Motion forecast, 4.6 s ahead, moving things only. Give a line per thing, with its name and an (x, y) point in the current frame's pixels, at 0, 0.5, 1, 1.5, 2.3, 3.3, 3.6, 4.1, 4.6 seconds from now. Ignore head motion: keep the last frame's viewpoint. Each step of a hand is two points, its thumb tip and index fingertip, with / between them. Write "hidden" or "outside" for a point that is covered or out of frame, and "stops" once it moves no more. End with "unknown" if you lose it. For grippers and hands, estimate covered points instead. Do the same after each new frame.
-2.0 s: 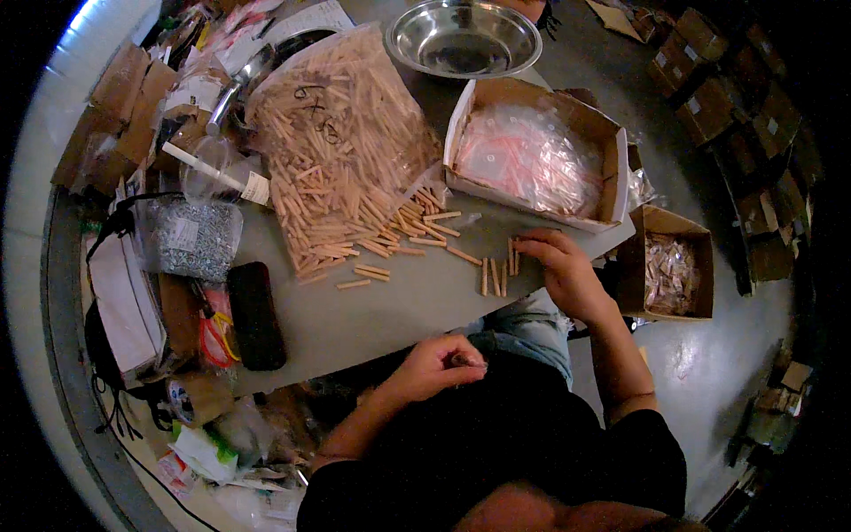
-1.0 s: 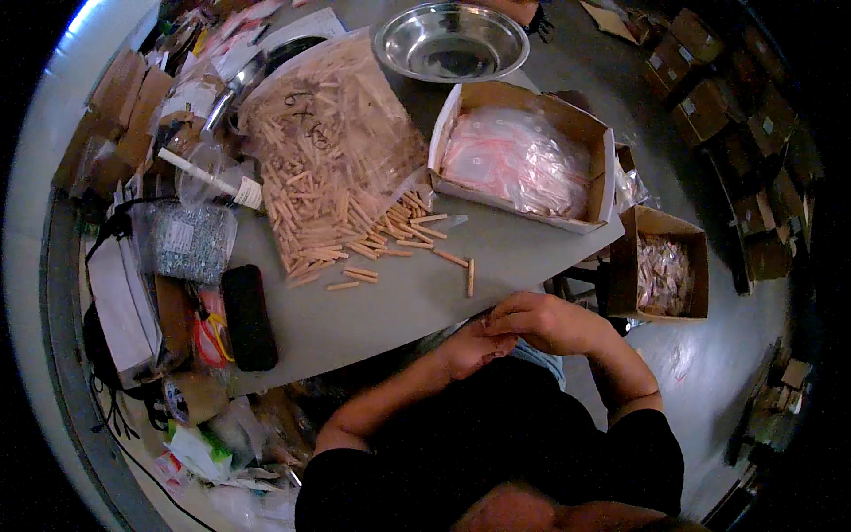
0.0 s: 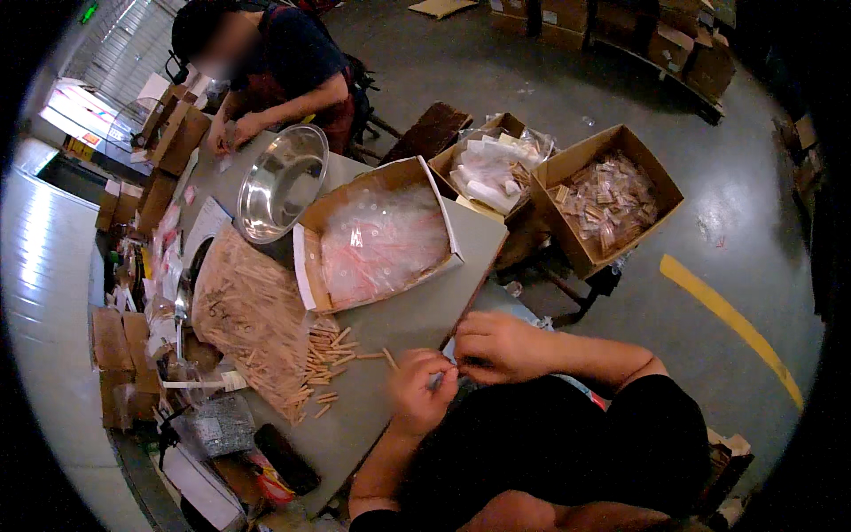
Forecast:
small clear zip bag: (448, 371) (489, 349) (488, 343) (518, 299) hidden hidden hidden hidden hidden
small clear zip bag: hidden hidden hidden hidden (388, 228) hidden hidden (437, 406) (440, 425)
small bunch of wooden dowels: hidden hidden hidden hidden hidden (375, 366) (349, 372) (383, 385) (419, 424)
left hand: (454, 370)/(448, 367) (491, 345)/(486, 340) (485, 338)/(480, 335) (471, 292)/(464, 289) (389, 225)/(387, 219) (401, 436)/(400, 441) (422, 439)/(416, 432) (452, 416)/(453, 407) (441, 415)/(447, 400)
right hand: (464, 371)/(462, 361) (502, 354)/(505, 340) (504, 349)/(506, 336) (535, 306)/(541, 296) (530, 293)/(538, 276) (396, 367)/(385, 363) (365, 372)/(351, 366) (398, 378)/(383, 379) (429, 417)/(407, 423)

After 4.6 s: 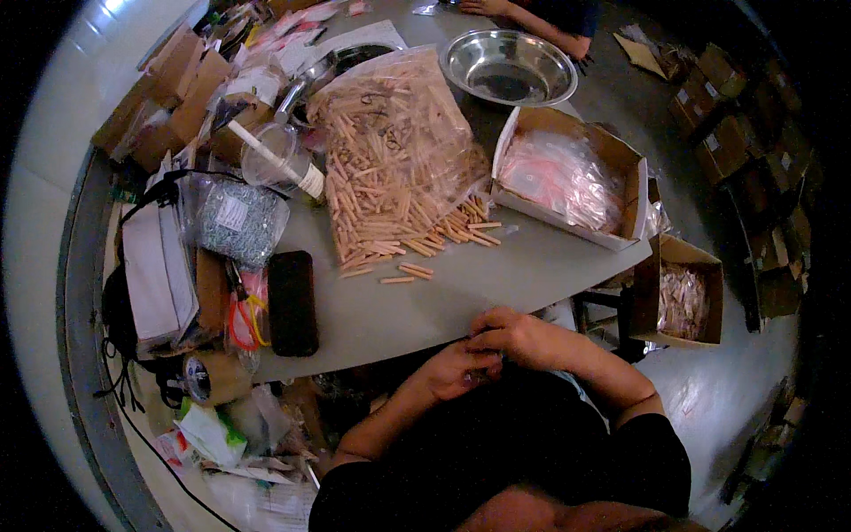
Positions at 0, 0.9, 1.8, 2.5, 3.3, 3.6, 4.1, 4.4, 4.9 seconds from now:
small clear zip bag: (480, 370) (551, 326) hidden hidden hidden hidden hidden hidden hidden
small clear zip bag: hidden hidden (602, 184) (409, 249) (394, 301) hidden hidden hidden hidden
small bunch of wooden dowels: hidden hidden hidden hidden (474, 256) (469, 281) (472, 299) (470, 295) (473, 303)
left hand: (493, 360)/(501, 351) (541, 327)/(542, 320) (600, 188)/(585, 174) (410, 219)/(404, 228) (407, 295)/(397, 274) (443, 301)/(441, 279) (450, 313)/(449, 299) (443, 292)/(444, 280) (459, 302)/(458, 284)
right hand: (495, 355)/(472, 349) (557, 339)/(565, 328) (649, 307)/(658, 304) (503, 272)/(503, 251) (487, 268)/(488, 251) (487, 286)/(484, 269) (493, 303)/(486, 281) (488, 306)/(481, 290) (493, 311)/(487, 302)

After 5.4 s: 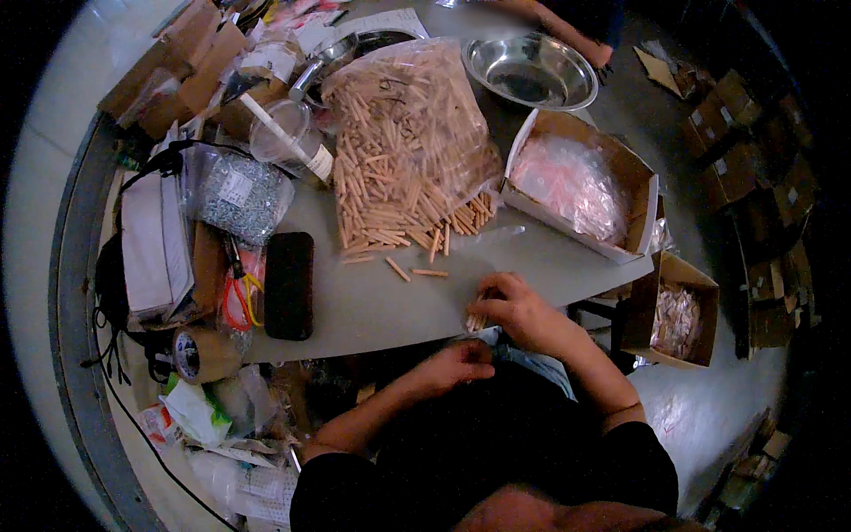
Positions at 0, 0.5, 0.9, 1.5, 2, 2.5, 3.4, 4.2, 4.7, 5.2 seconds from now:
small clear zip bag: (479, 354) (494, 348) (534, 324) (632, 298) hidden hidden hidden hidden hidden hidden
small clear zip bag: hidden hidden hidden hidden (569, 158) (522, 165) (381, 323) (417, 361) (439, 362) (437, 366)
small bunch of wooden dowels: (475, 321) (495, 344) (559, 326) (630, 299) hidden hidden hidden hidden hidden hidden
small bunch of wooden dowels: hidden hidden hidden hidden hidden hidden (470, 262) (434, 294) (412, 291) (393, 297)
left hand: (492, 374)/(488, 369) (507, 370)/(516, 338) (528, 332)/(529, 319) (575, 227)/(578, 218) (566, 162)/(561, 150) (518, 172)/(516, 156) (377, 315)/(374, 317) (438, 375)/(433, 367) (460, 375)/(456, 370) (449, 365)/(447, 366)
right hand: (492, 319)/(474, 309) (512, 365)/(499, 354) (543, 341)/(547, 328) (642, 316)/(649, 317) (656, 317)/(663, 319) (564, 301)/(570, 291) (486, 275)/(475, 261) (447, 293)/(446, 281) (432, 295)/(430, 284) (403, 299)/(389, 275)

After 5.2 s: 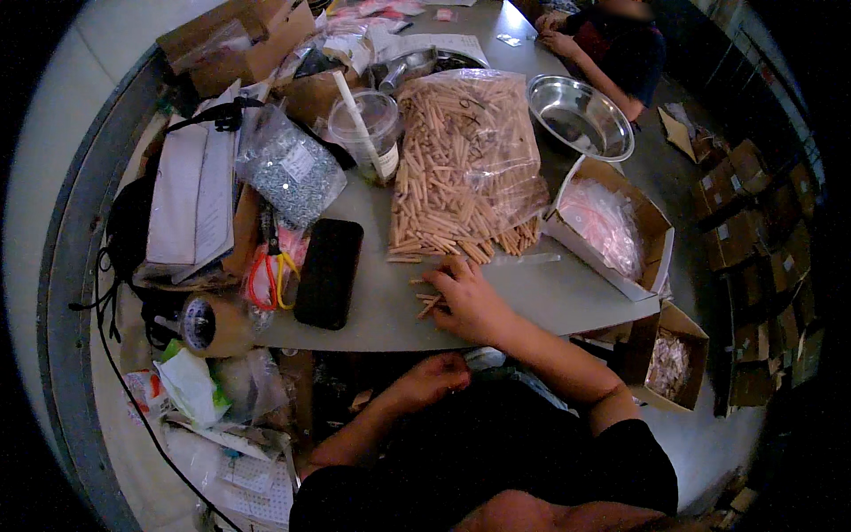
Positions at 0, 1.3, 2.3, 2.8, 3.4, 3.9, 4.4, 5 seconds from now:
small clear zip bag: (456, 376) (547, 346) (641, 332) hidden hidden hidden hidden hidden
small clear zip bag: hidden hidden hidden (582, 205) (463, 266) (422, 306) (458, 317) (481, 320)
small bunch of wooden dowels: (429, 303) (555, 349) (640, 332) hidden hidden hidden hidden hidden
small bunch of wooden dowels: hidden hidden hidden hidden hidden hidden (505, 277) (518, 305)
left hand: (468, 377)/(464, 378) (537, 346)/(539, 339) (607, 268)/(604, 259) (582, 198)/(581, 191) (465, 235)/(453, 242) (430, 313)/(424, 316) (476, 324)/(466, 308) (498, 320)/(491, 309)
right hand: (438, 306)/(429, 281) (553, 356)/(562, 347) (641, 348)/(648, 351) (658, 356)/(661, 362) (488, 269)/(499, 243) (458, 235)/(483, 202) (497, 318)/(505, 280) (533, 323)/(542, 303)

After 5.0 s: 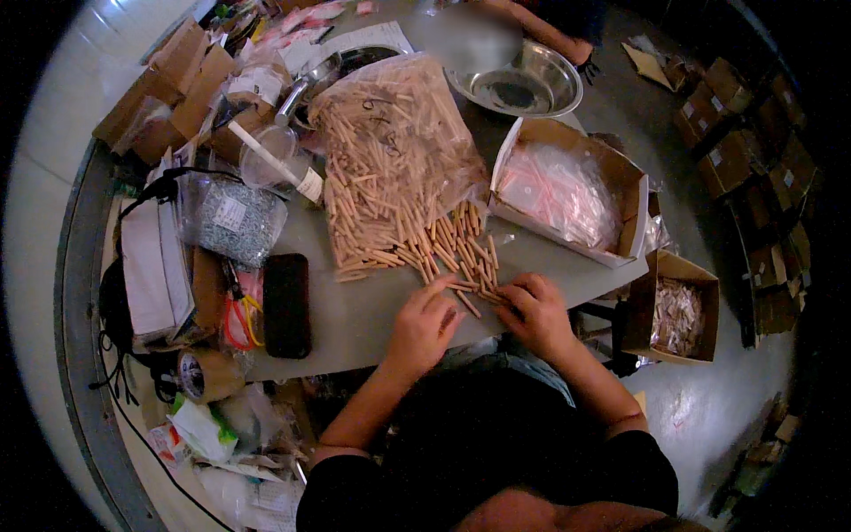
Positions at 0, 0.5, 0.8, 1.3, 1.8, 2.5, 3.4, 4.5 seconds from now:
small clear zip bag: (443, 321) (440, 326) (424, 348) (463, 365) (477, 364) (533, 344) (677, 332) hidden
small clear zip bag: hidden hidden hidden hidden hidden hidden (587, 223) (428, 330)
small bunch of wooden dowels: (481, 297) (470, 315) (458, 322) (452, 326) (478, 359) hidden (676, 334) hidden
left hand: (462, 317)/(451, 308) (451, 323)/(445, 313) (446, 352)/(432, 345) (477, 373)/(479, 365) (491, 386)/(501, 355) (538, 344)/(539, 337) (592, 216)/(596, 207) (434, 324)/(435, 317)
right hand: (502, 313)/(506, 290) (507, 331)/(494, 316) (486, 336)/(470, 322) (476, 334)/(455, 318) (495, 381)/(474, 369) (546, 357)/(549, 340) (666, 327)/(672, 332) (491, 293)/(484, 275)

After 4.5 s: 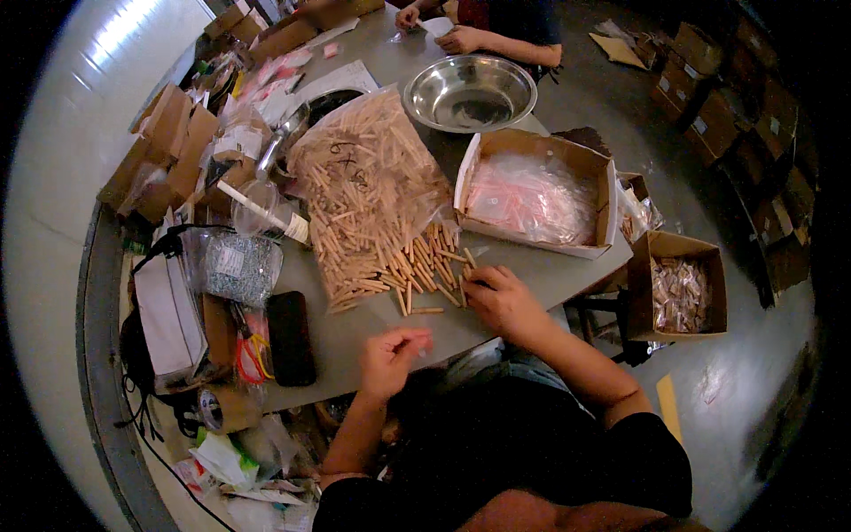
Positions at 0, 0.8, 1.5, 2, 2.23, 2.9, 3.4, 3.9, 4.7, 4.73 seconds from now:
small clear zip bag: (420, 346) (454, 384) (493, 357) (491, 361) (502, 358) (544, 331) hidden hidden hidden hidden
small clear zip bag: hidden hidden hidden hidden hidden hidden hidden (569, 176) (418, 338) (424, 343)
small bunch of wooden dowels: (465, 283) (480, 289) (492, 332) (493, 358) (502, 358) hidden hidden hidden hidden hidden
left hand: (425, 340)/(426, 333) (473, 397)/(467, 392) (500, 357)/(505, 363) (511, 378)/(519, 351) (516, 382)/(527, 340) (541, 330)/(542, 325) (576, 206)/(577, 200) (569, 171)/(570, 161) (422, 332)/(420, 328) (426, 337)/(423, 333)
right hand: (477, 304)/(467, 288) (481, 301)/(493, 289) (504, 329)/(492, 321) (511, 368)/(496, 356) (517, 373)/(506, 363) (555, 339)/(560, 327) (675, 300)/(681, 303) (610, 310)/(619, 304) (461, 264)/(464, 257) (465, 264)/(467, 257)

